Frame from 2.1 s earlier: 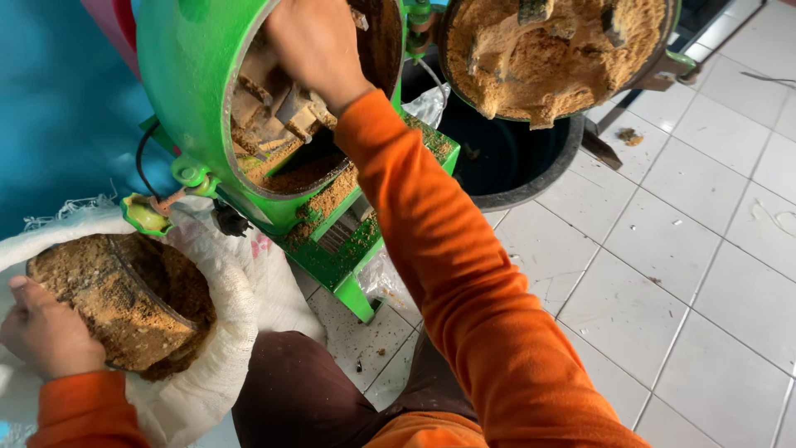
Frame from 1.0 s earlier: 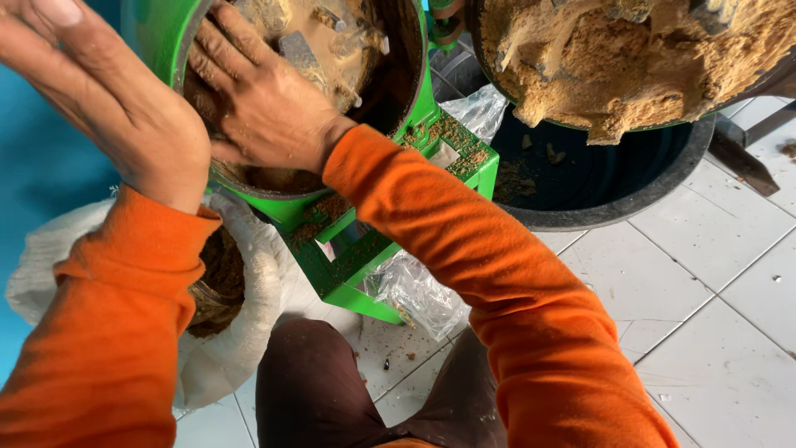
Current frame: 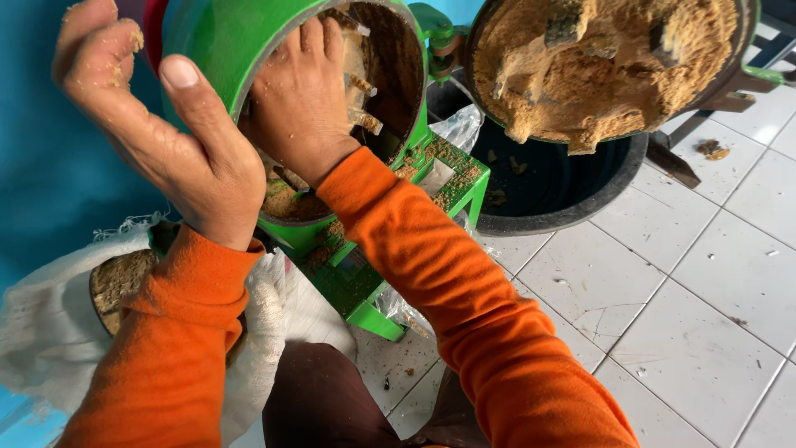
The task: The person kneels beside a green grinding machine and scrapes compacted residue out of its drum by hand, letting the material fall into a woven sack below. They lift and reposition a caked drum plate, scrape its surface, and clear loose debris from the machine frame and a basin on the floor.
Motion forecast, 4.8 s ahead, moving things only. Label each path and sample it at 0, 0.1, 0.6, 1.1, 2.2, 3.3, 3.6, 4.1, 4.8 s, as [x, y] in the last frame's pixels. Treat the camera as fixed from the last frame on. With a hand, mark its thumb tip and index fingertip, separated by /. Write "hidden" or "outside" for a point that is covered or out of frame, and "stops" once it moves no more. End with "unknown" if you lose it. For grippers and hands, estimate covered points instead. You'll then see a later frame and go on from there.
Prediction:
pinned grinder rotor disc: [348, 81] [352, 80] [302, 142] [295, 146] stops
clear plastic bag: [400, 305] [400, 305] [400, 305] [400, 305] [400, 305] [430, 263] [420, 277] [423, 275] [424, 284]
left hand: [176, 66]/[134, 30] [177, 65]/[139, 32] [217, 60]/[180, 43] [254, 56]/[221, 46] [263, 58]/[243, 63] [354, 252]/[357, 253] [340, 246]/[345, 236] [351, 249]/[347, 239] [357, 248]/[366, 237]
right hand: [222, 84]/[234, 28] [226, 90]/[238, 31] [284, 123]/[288, 35] [361, 179]/[377, 149] [366, 185]/[384, 178] [383, 261]/[365, 247] [400, 249]/[390, 219] [427, 252]/[419, 227] [395, 231]/[435, 183]

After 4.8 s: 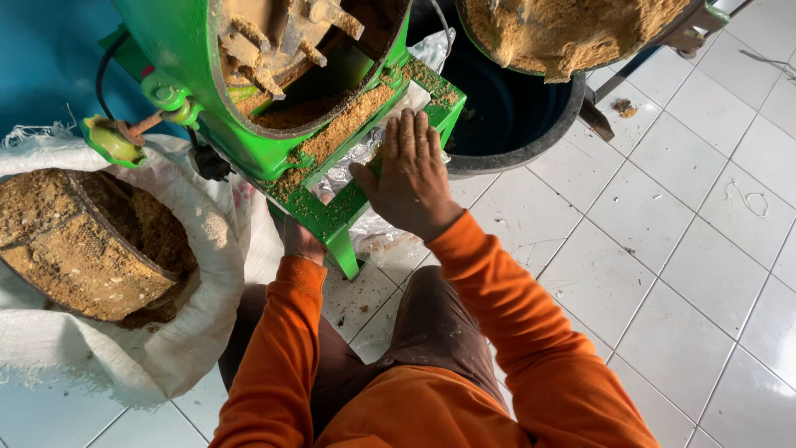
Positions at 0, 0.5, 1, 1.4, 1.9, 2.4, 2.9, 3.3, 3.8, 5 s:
clear plastic bag: [377, 224] [398, 200] [392, 206] [393, 212] [389, 217] [417, 162] [424, 158] [424, 165] [390, 209] [420, 169]
left hand: [304, 189]/[313, 178] [321, 200]/[319, 196] [321, 196]/[321, 196] [316, 194]/[325, 192] [318, 196]/[330, 203] [314, 189]/[326, 183] [316, 193]/[330, 189] [316, 193]/[327, 190] [315, 191]/[330, 198] [304, 192]/[317, 184]
right hand: [355, 165]/[396, 116] [423, 93]/[444, 51] [388, 122]/[390, 86] [370, 125]/[370, 97] [343, 147]/[349, 112] [318, 228]/[291, 189] [323, 201]/[312, 160] [333, 177]/[318, 148] [368, 123]/[371, 98] [326, 148]/[326, 139]

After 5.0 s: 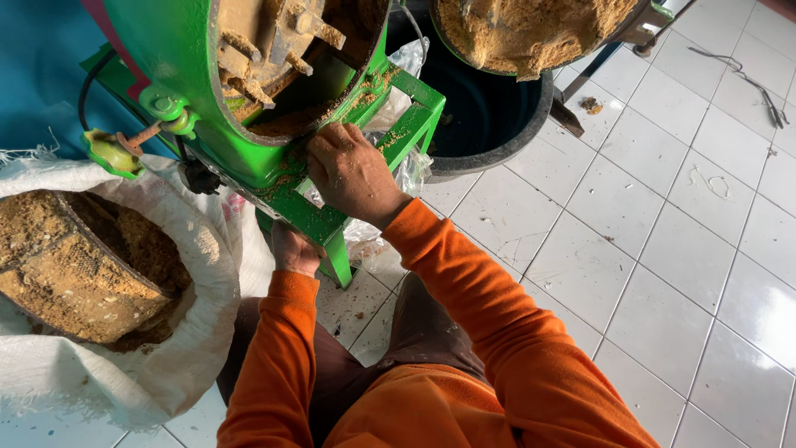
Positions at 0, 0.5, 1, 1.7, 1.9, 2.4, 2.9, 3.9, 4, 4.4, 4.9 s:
clear plastic bag: [404, 174] [407, 175] [408, 175] [372, 216] [372, 222] [361, 229] [362, 232] [383, 213] [384, 215] [363, 185] [368, 206]
left hand: [291, 204]/[303, 196] [288, 201]/[303, 199] [287, 201]/[304, 189] [297, 205]/[311, 201] [302, 207]/[313, 205] [299, 206]/[317, 201] [294, 205]/[313, 187] [286, 204]/[307, 201] [285, 203]/[308, 198] [280, 208]/[311, 200] [276, 229]/[294, 225]
right hand: [313, 157]/[312, 148] [309, 167]/[310, 157] [306, 177]/[304, 154] [370, 184]/[371, 134] [365, 174]/[386, 121] [332, 193]/[340, 140] [337, 184]/[344, 132] [367, 128]/[383, 80] [363, 144]/[366, 104] [330, 202]/[340, 145] [352, 227]/[356, 170]

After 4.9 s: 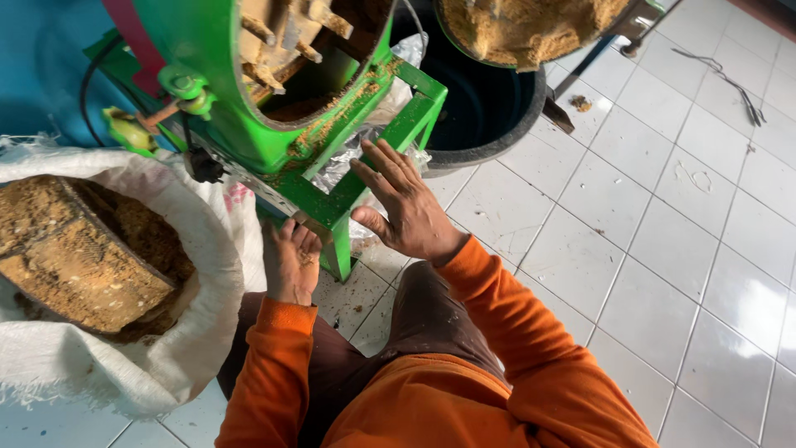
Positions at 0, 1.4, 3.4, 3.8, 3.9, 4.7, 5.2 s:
caked round hinged grinder cover plate: [529, 25] outside outside outside outside outside outside
left hand: [274, 223]/[292, 220] outside unknown
right hand: [355, 216]/[357, 161] outside outside outside outside [409, 64]/[428, 43] [467, 15]/[467, 19]

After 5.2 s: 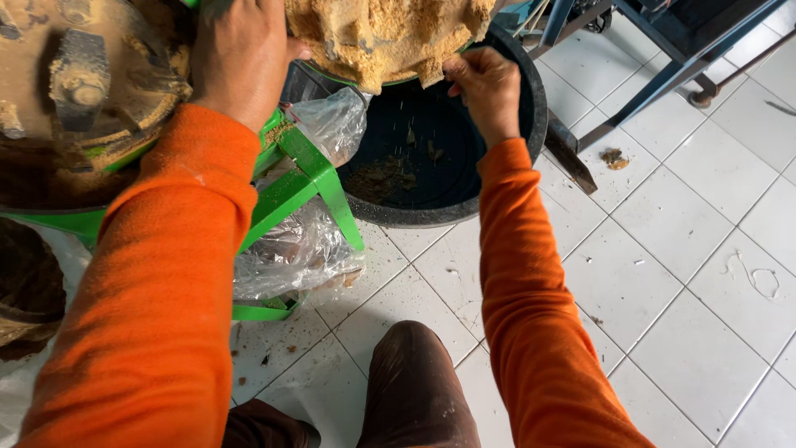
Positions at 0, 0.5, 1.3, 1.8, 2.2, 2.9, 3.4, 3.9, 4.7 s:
caked round hinged grinder cover plate: [388, 30] [377, 51] stops
black plastic basin: [425, 137] [425, 137] [454, 148] [461, 147] [461, 147] [461, 147] [461, 147] [451, 139] [424, 124]
left hand: [301, 47]/[270, 4] [293, 50]/[256, 18] [409, 281]/[411, 253] [416, 191]/[427, 201] [385, 234]/[390, 233] [303, 320]/[314, 316] [294, 322]/[301, 314] [300, 333]/[299, 301] [274, 264]/[255, 247]
right hand: [451, 59]/[455, 62] [459, 179]/[450, 170] [437, 276]/[440, 248] [454, 200]/[454, 192] [399, 160]/[379, 177] [384, 161]/[329, 152] [408, 194]/[410, 192] [472, 212]/[522, 231] [198, 190]/[195, 189]

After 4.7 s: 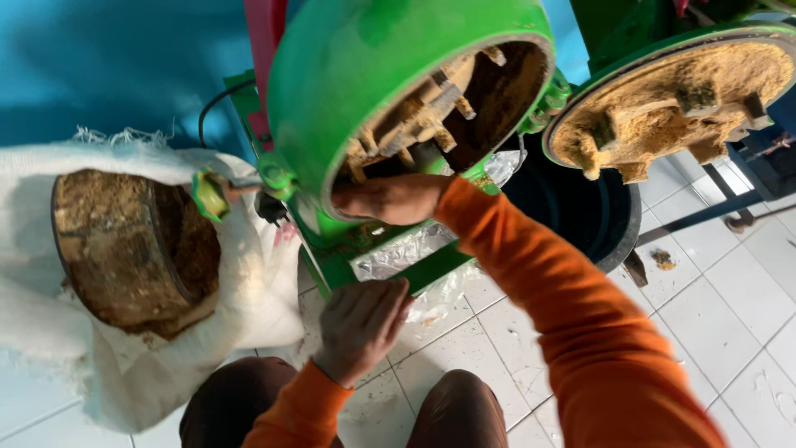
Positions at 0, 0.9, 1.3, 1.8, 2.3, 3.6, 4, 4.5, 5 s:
caked metal ring screen: [124, 251] [124, 251] [124, 251] [124, 251] [124, 251] [143, 206] [164, 206] [194, 191] [197, 196]
left hand: [410, 295]/[404, 276] [428, 316]/[422, 300] [414, 316]/[412, 296] [414, 356]/[399, 326] [385, 327]/[323, 289] [168, 203]/[49, 222] [176, 199]/[129, 215] [183, 202]/[168, 203] [168, 229]/[202, 235]
right hand: [345, 207]/[327, 203] [414, 125]/[411, 118] [400, 182]/[398, 182] [382, 180]/[391, 178] [382, 164]/[412, 171] [375, 188]/[386, 168] [391, 196]/[403, 174] [218, 179]/[214, 179] [217, 184]/[248, 188]

